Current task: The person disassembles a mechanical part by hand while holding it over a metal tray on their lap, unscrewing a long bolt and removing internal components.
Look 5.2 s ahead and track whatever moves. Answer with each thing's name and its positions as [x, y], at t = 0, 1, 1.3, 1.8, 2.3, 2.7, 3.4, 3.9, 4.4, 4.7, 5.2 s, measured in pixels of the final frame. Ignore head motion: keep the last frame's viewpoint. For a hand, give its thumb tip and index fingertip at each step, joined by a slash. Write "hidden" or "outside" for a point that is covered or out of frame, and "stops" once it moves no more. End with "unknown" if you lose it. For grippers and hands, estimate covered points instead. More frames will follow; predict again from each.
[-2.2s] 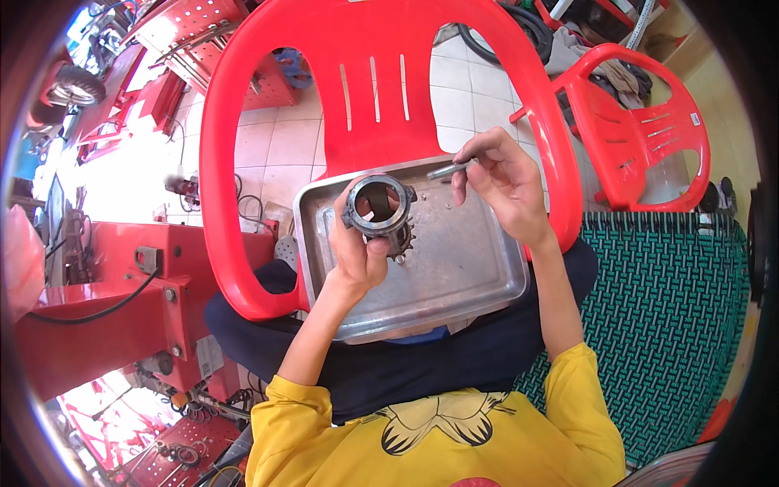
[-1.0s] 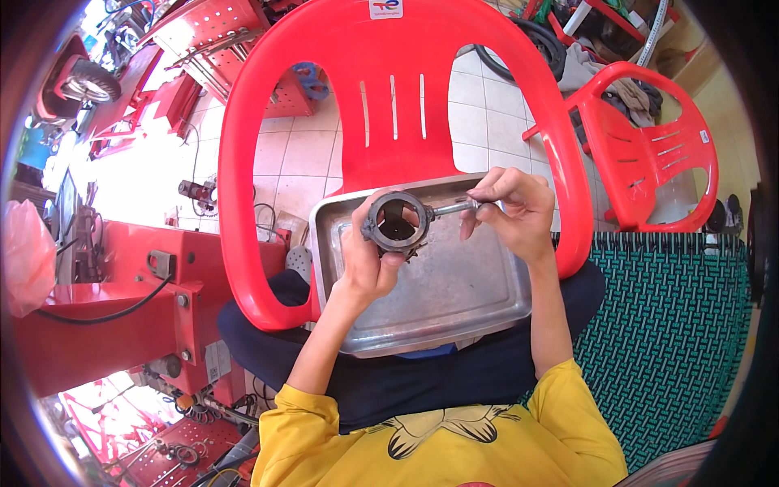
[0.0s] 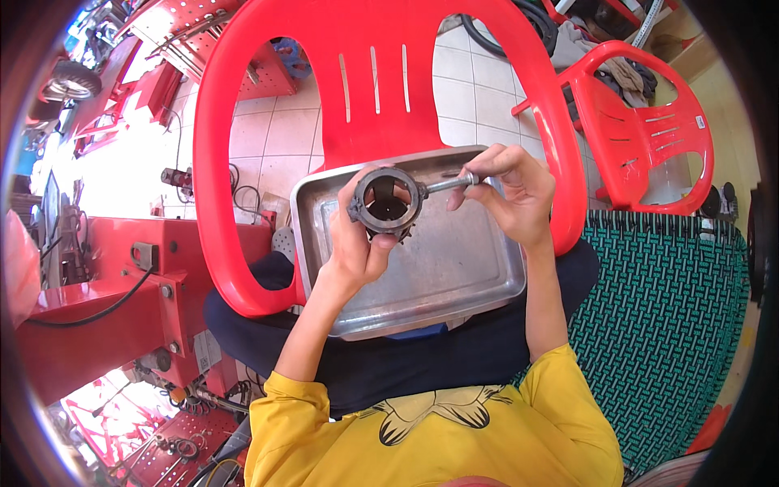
dark metal cylindrical housing with sprocket teeth: [386, 203] [389, 203] [395, 205] [397, 209] [398, 208] [398, 208] [407, 210] [401, 207] [396, 209] stops
long silver threaded bolt: [452, 184] [459, 187] [465, 192] [468, 201] [469, 201] [468, 202] [474, 205] [467, 204] [465, 207] stops
thick gray hex-ended metal rod: [490, 190] [490, 200] [493, 200] [494, 203] [495, 206] [496, 209] [494, 209] [493, 209] hidden hidden hidden
left hand: [394, 235]/[376, 168] [388, 247]/[383, 167] [391, 250]/[385, 167] [393, 252]/[391, 169] [391, 256]/[392, 175] [387, 254]/[388, 169] [400, 246]/[398, 172] [386, 253]/[393, 170] [379, 257]/[389, 171] stops
right hand: [460, 189]/[472, 175] [459, 193]/[463, 179] [466, 195]/[465, 185] [457, 208]/[467, 189] [466, 210]/[473, 188] [478, 199]/[478, 185] [464, 212]/[474, 192] [458, 215]/[468, 197] [450, 222]/[465, 194] [451, 223]/[468, 189] [452, 217]/[467, 188]

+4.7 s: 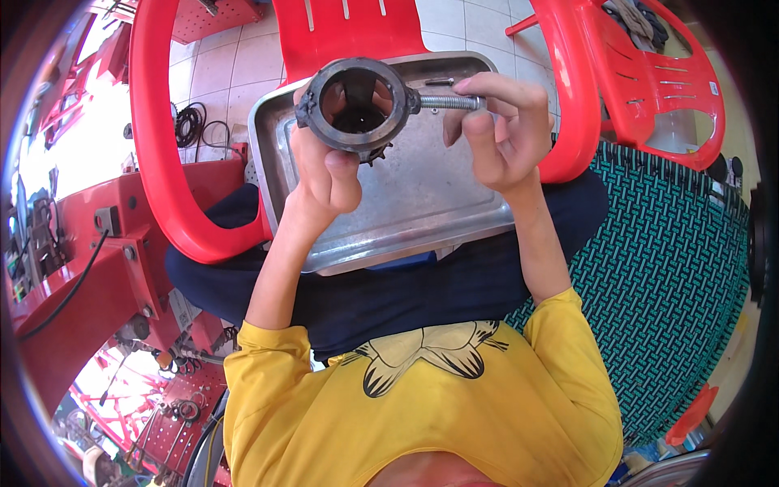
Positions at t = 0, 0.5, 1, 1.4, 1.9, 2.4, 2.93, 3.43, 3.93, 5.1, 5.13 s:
dark metal cylindrical housing with sprocket teeth: [358, 107] [352, 108] [360, 108] [360, 106] [357, 107] [360, 109] [369, 109] [381, 114] [379, 112] [380, 97] [380, 98]
long silver threaded bolt: [452, 102] [448, 102] [455, 104] [455, 104] [452, 102] [454, 106] [461, 106] [471, 115] [469, 116] [471, 94] [472, 95]
left hand: [338, 173]/[351, 65] [332, 171]/[350, 64] [335, 168]/[353, 66] [338, 168]/[355, 66] [336, 167]/[351, 65] [338, 173]/[350, 65] [340, 170]/[354, 61] [368, 161]/[374, 71] [355, 153]/[364, 69] [353, 161]/[359, 56] [346, 155]/[358, 54]
right hand: [436, 127]/[458, 84] [437, 120]/[456, 82] [441, 124]/[458, 87] [448, 120]/[467, 81] [439, 129]/[451, 83] [446, 123]/[452, 87] [441, 127]/[454, 94] [447, 133]/[466, 97] [441, 134]/[465, 93] [478, 96]/[468, 82] [476, 92]/[464, 86]

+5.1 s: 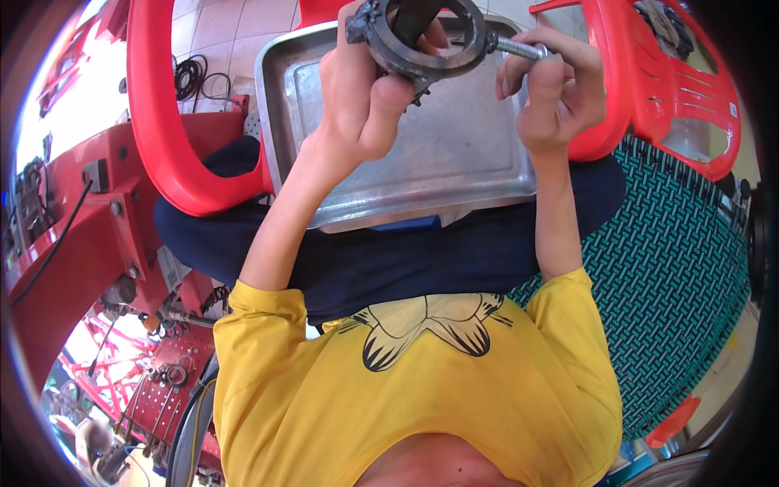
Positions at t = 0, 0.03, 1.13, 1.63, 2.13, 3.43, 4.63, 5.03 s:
dark metal cylindrical housing with sprocket teeth: [421, 34] [422, 34] [442, 66] [439, 60] [411, 42] [423, 47] [409, 47] [423, 57]
long silver threaded bolt: [521, 49] [521, 50] [531, 84] [529, 77] [510, 51] [515, 62] [503, 61] [513, 73]
left hand: [388, 96]/outside [382, 87]/outside [428, 121]/[416, 9] [424, 107]/[411, 7] [389, 85]/[389, 7] [408, 95]/[402, 4] [385, 93]/[389, 3] [400, 99]/[402, 10]
right hand: [529, 52]/[518, 36] [526, 47]/[513, 40] [532, 92]/[521, 62] [544, 83]/[543, 53] [498, 66]/[538, 46] [513, 69]/[507, 47] [503, 72]/[530, 52] [502, 77]/[524, 58]

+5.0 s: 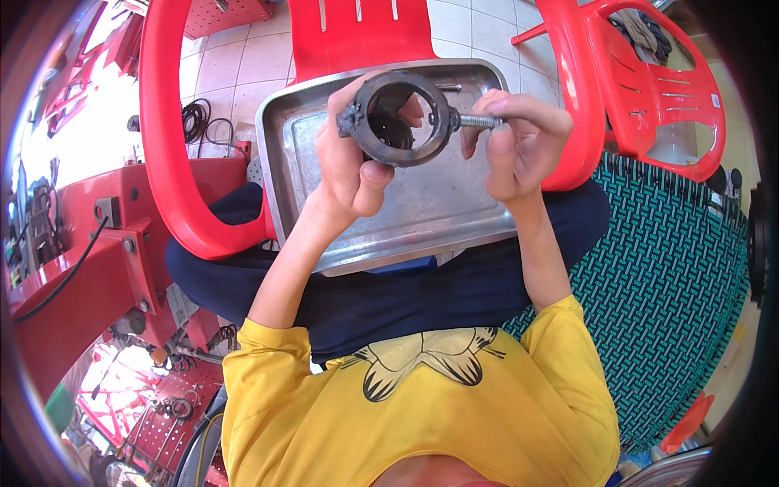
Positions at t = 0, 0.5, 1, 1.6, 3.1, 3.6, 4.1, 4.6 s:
dark metal cylindrical housing with sprocket teeth: [398, 119] [403, 122] [409, 125] [378, 113] [406, 130] [403, 125] [397, 120] [404, 125]
long silver threaded bolt: [481, 122] [484, 130] [488, 131] [463, 112] [482, 134] [477, 126] [470, 122] [477, 129]
left hand: [378, 161]/[380, 73] [382, 167]/[388, 77] [390, 171]/[391, 72] [358, 173]/[354, 64] [394, 178]/[389, 78] [394, 173]/[385, 73] [382, 171]/[375, 73] [389, 172]/[386, 77]
right hand: [472, 126]/[489, 106] [473, 134]/[481, 116] [472, 134]/[473, 112] [462, 121]/[466, 100] [461, 142]/[476, 116] [470, 128]/[469, 113] [470, 133]/[477, 108] [474, 136]/[472, 114]

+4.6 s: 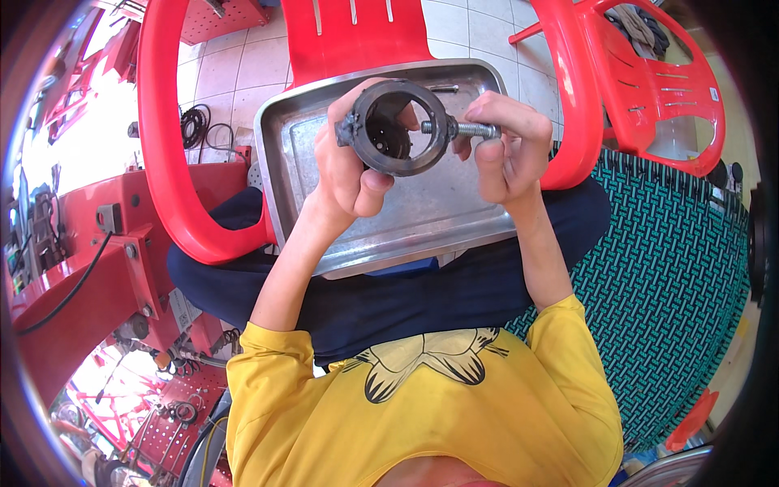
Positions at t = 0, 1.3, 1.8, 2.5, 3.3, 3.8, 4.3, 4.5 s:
dark metal cylindrical housing with sprocket teeth: [398, 128] [395, 118] [396, 119] [416, 132] [377, 112] [397, 122] stops
long silver threaded bolt: [471, 129] [468, 117] [467, 119] [481, 131] [454, 117] [469, 128] stops
left hand: [384, 175]/[381, 80] [382, 165]/[375, 74] [381, 167]/[377, 74] [413, 185]/[395, 84] [338, 164]/[355, 64] [365, 164]/[370, 79] [370, 163]/[376, 79] [370, 165]/[378, 80]
right hand: [469, 137]/[466, 115] [465, 124]/[477, 101] [467, 124]/[475, 102] [503, 123]/[464, 111] [446, 132]/[465, 104] [471, 129]/[463, 121] [460, 136]/[463, 117] [471, 134]/[468, 118]

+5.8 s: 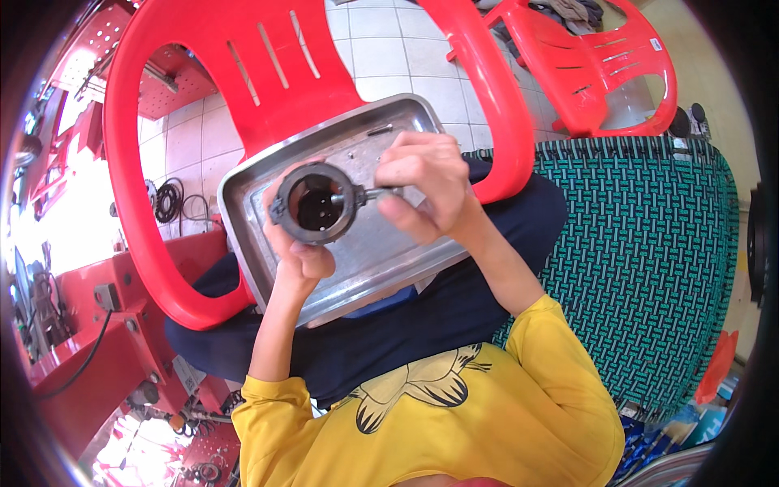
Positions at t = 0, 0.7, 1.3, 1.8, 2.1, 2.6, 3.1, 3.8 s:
dark metal cylindrical housing with sprocket teeth: [316, 203] [299, 199] [292, 194] [307, 195] [317, 193] [311, 186] [302, 189] [318, 194]
long silver threaded bolt: [376, 192] [361, 185] [353, 179] [365, 184] [375, 184] [366, 176] [356, 177] [374, 183]
thick gray hex-ended metal rod: hidden hidden [388, 172] [392, 170] hidden hidden hidden [408, 179]
left hand: [285, 253]/[297, 156] [277, 256]/[275, 150] [278, 256]/[267, 147] [290, 258]/[283, 142] [303, 253]/[295, 145] [297, 243]/[284, 144] [287, 244]/[279, 143] [303, 249]/[299, 145]
right hand: [374, 211]/[382, 176] [368, 200]/[382, 156] [363, 193]/[368, 158] [375, 196]/[378, 154] [368, 191]/[374, 167] [363, 195]/[368, 159] [363, 184]/[374, 149] [369, 194]/[377, 160]

